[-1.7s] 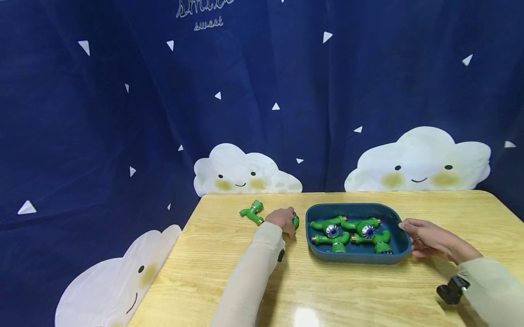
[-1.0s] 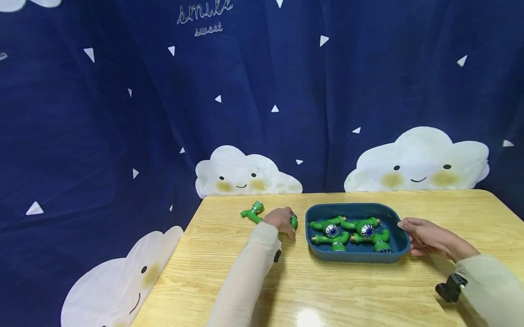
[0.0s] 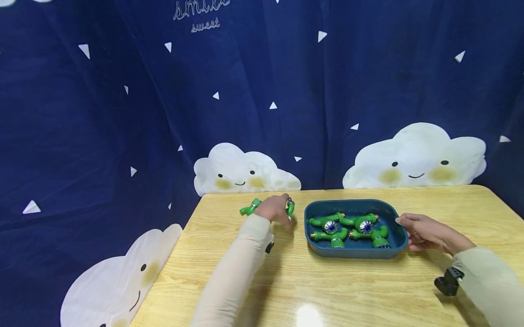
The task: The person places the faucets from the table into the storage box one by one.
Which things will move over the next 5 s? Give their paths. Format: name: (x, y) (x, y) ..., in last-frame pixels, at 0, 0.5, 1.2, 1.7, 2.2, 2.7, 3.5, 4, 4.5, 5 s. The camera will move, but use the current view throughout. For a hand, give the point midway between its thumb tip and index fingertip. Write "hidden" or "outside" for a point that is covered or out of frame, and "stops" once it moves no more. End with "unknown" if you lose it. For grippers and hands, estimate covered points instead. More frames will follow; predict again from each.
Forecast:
green plastic faucet: (290, 209) (295, 198) (318, 200) (333, 207) (337, 209) (348, 215) (354, 228) stops
left hand: (292, 212) (297, 201) (322, 202) (334, 210) (337, 215) (350, 217) (356, 230) (355, 229) stops

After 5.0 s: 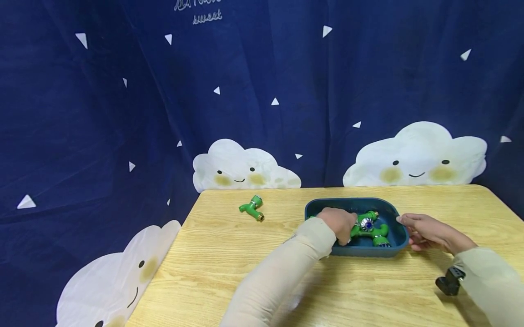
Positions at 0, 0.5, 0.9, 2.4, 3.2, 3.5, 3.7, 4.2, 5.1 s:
green plastic faucet: (355, 230) (351, 228) (345, 231) stops
left hand: (352, 230) (355, 227) (354, 221) (314, 201) (283, 197) (274, 200) (270, 201) (258, 202) (259, 207)

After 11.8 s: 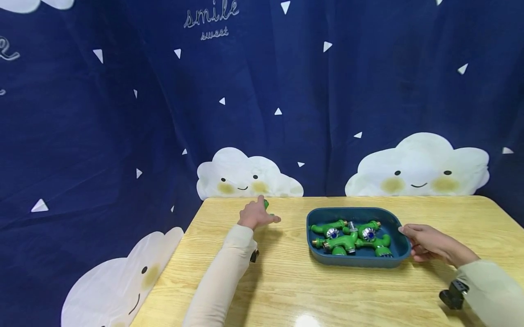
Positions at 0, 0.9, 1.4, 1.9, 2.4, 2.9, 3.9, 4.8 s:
green plastic faucet: (265, 207) (288, 206) (304, 206) (319, 209) (327, 212) (331, 213) hidden hidden
left hand: (274, 208) (296, 205) (312, 205) (328, 209) (336, 213) (341, 215) (348, 223) (346, 225)

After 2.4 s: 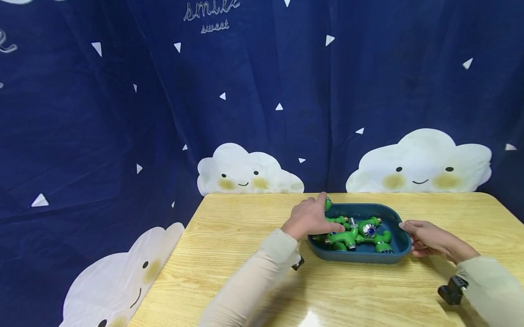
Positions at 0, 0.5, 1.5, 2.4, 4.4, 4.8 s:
left hand: (336, 210) (342, 212) (348, 219) (347, 222) (352, 217) unknown

